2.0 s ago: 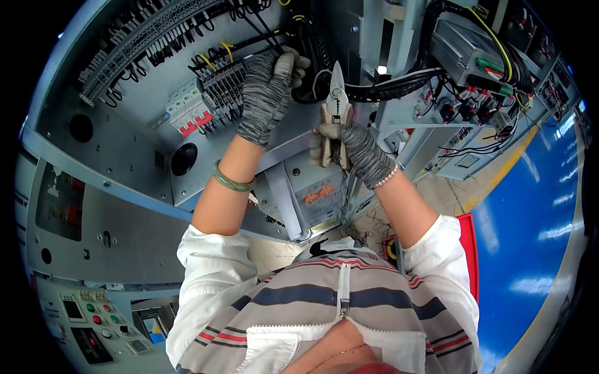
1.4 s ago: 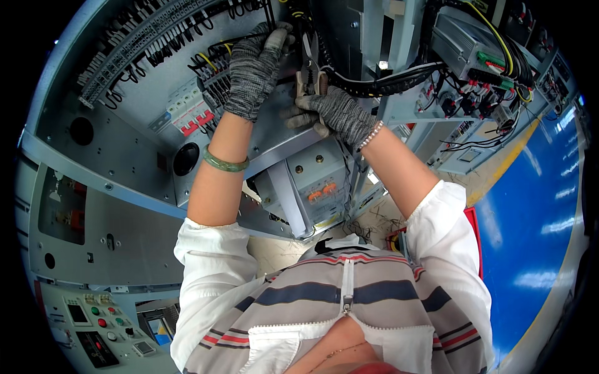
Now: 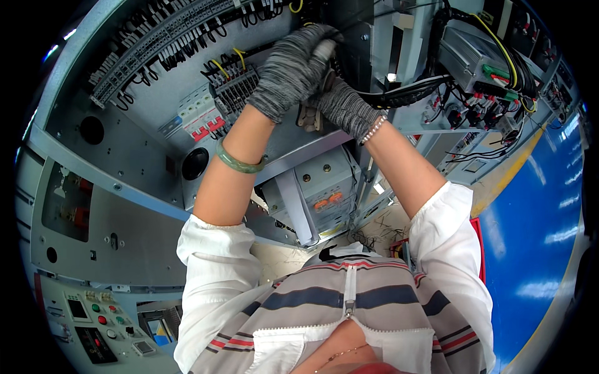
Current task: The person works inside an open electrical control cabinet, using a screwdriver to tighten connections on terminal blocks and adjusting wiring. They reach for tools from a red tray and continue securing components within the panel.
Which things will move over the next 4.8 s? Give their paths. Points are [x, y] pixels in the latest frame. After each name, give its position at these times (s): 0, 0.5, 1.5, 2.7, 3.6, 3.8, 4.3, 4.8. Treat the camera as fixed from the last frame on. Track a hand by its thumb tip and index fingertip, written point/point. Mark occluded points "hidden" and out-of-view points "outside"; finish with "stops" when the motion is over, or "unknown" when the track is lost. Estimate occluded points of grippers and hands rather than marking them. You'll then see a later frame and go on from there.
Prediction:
beige-handled snips: [326, 82] [308, 58] [343, 104] [422, 141] [416, 125] [411, 137] [470, 170] [500, 116]
bunch of black cable tie ends: [360, 22] [257, 12] [221, 66] hidden hidden hidden hidden hidden
left hand: [334, 42]/[337, 32] [265, 21]/[271, 21] [244, 119]/[250, 114] [400, 203]/[404, 194] [391, 214]/[395, 205] [391, 213]/[396, 204] [411, 207]/[415, 201] [491, 197]/[501, 183]
right hand: [298, 99]/[307, 84] [286, 73]/[288, 81] [328, 130]/[324, 134] [410, 152]/[395, 151] [394, 135]/[388, 143] [393, 150]/[387, 153] [452, 183]/[447, 179] [498, 136]/[502, 131]

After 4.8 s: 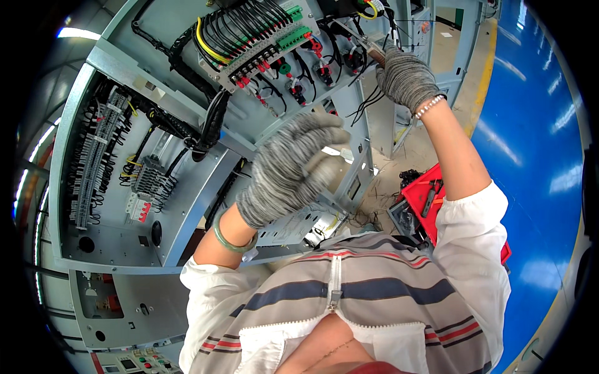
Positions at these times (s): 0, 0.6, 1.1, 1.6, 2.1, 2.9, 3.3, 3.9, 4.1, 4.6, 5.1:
beige-handled snips: [368, 46] [364, 36] [367, 31] [439, 57] [414, 59] [404, 52] [415, 50] [402, 27] [396, 22] [388, 22] [394, 32]
left hand: [336, 163]/[344, 138] [333, 180]/[339, 156] [325, 180]/[332, 159] [317, 182]/[326, 164] [369, 129]/[380, 110] [374, 124]/[382, 104] [394, 83]/[394, 59] [408, 55]/[400, 38] [414, 49]/[404, 28] [410, 38]/[401, 13] [407, 40]/[402, 23]
right hand: [377, 69]/[384, 59] [382, 52]/[387, 46] [380, 34]/[391, 33] [416, 66]/[416, 73] [414, 79]/[414, 72] [402, 60]/[408, 61] [410, 59]/[417, 61] [415, 34]/[418, 33] [405, 27]/[405, 17] [402, 28]/[402, 20] [400, 43]/[407, 39]

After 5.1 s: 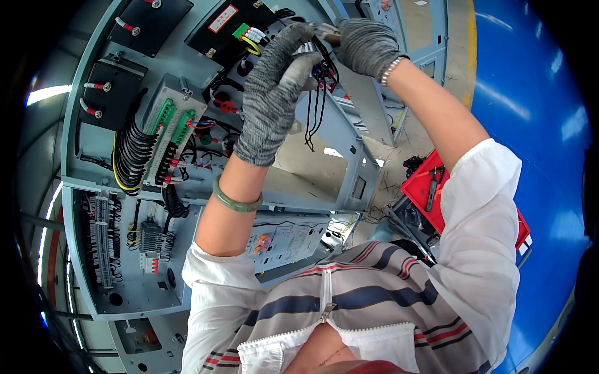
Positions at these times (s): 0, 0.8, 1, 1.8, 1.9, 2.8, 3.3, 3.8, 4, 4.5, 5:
beige-handled snips: [326, 34] [366, 79] [362, 76] [360, 77] [371, 79] [429, 236] [436, 232] [438, 220] stops
left hand: [308, 59]/[304, 33] [334, 232]/[338, 215] [329, 236]/[332, 219] [326, 235]/[329, 221] [329, 238]/[332, 222] [338, 269]/[341, 260] [336, 274]/[337, 269] [346, 271]/[346, 268] stops
right hand: [336, 45]/[346, 35] [362, 95]/[364, 84] [360, 90]/[362, 86] [349, 89]/[361, 96] [362, 96]/[367, 84] [420, 237]/[429, 239] [427, 237]/[438, 238] [439, 231]/[448, 232] [448, 241]/[453, 243] [457, 244]/[464, 250] [465, 247]/[464, 254]

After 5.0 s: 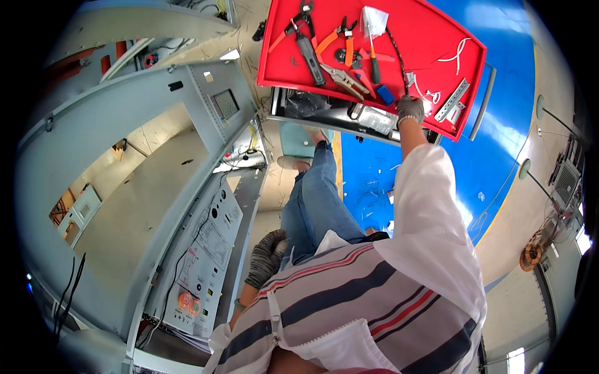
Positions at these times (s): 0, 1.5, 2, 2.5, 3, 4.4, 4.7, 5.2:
green and orange screwdriver: [412, 93] outside outside hidden hidden hidden hidden hidden
right hand: [405, 96]/[408, 104] outside outside outside unknown

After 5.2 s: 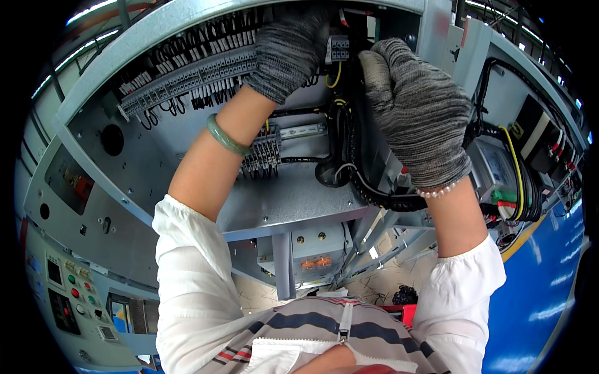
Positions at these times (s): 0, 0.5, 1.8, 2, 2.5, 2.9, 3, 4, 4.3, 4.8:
green and orange screwdriver: [360, 56] [373, 58] [371, 63] [368, 62] [359, 58] [361, 66] [370, 61] [365, 66] stops
right hand: [369, 63]/[376, 50] [379, 69]/[384, 46] [386, 83]/[383, 58] [385, 82]/[381, 58] [382, 84]/[370, 51] [360, 81]/[367, 50] [366, 72]/[374, 45] [367, 73]/[380, 39] [375, 72]/[381, 43] [368, 76]/[377, 41]

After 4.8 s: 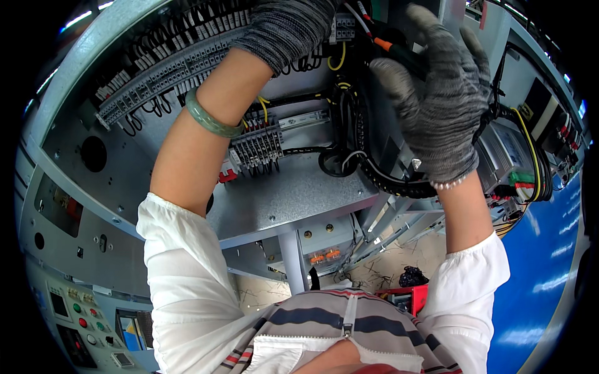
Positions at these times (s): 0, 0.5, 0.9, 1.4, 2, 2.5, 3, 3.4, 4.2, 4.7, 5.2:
green and orange screwdriver: [383, 44] [378, 43] [380, 46] [376, 45] [385, 45] [380, 44] [372, 37] [372, 39] [360, 39] [375, 49] [371, 40]
right hand: [383, 56]/[393, 17] [385, 50]/[392, 16] [391, 59]/[392, 26] [386, 59]/[394, 22] [394, 63]/[388, 32] [388, 68]/[383, 44] [391, 68]/[382, 33] [378, 53]/[384, 20] [387, 66]/[374, 36] [399, 69]/[400, 41] [390, 48]/[398, 24]

